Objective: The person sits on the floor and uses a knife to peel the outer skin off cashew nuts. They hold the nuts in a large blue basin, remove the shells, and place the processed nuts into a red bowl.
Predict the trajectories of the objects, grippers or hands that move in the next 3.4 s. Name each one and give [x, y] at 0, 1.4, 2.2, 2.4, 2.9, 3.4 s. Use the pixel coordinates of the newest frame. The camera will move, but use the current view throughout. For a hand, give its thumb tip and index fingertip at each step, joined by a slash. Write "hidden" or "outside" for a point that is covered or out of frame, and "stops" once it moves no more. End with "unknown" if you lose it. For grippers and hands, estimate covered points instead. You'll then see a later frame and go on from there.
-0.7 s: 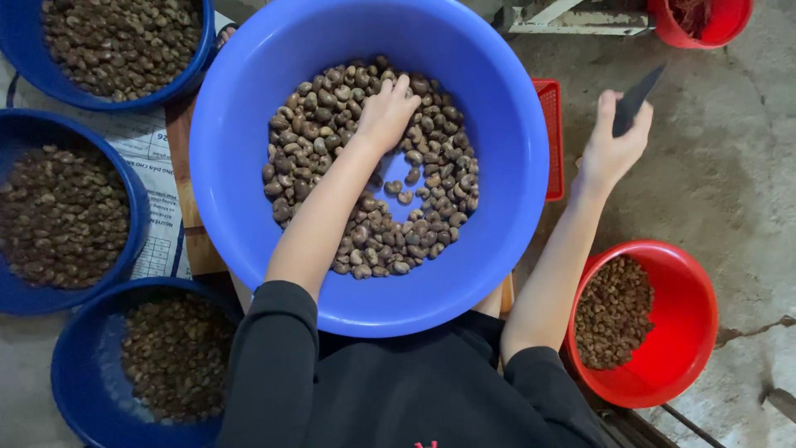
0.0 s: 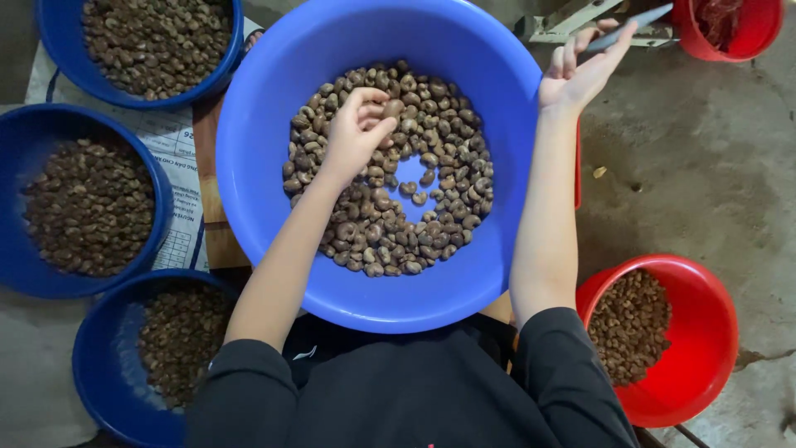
dark-bladed knife: [618, 34] [445, 125] [463, 117] [465, 121] [452, 127] [448, 128]
brown cashew nut: [393, 109] [411, 112] [441, 140] [438, 135] [412, 118] [410, 114]
left hand: [394, 121]/[388, 103] [409, 128]/[403, 111] [438, 155]/[438, 137] [431, 141]/[439, 134] [410, 127]/[410, 113] [408, 123]/[408, 109]
right hand: [634, 27]/[604, 22] [452, 133]/[448, 125] [445, 138]/[446, 132] [444, 138]/[447, 126] [457, 140]/[454, 126] [457, 142]/[454, 129]

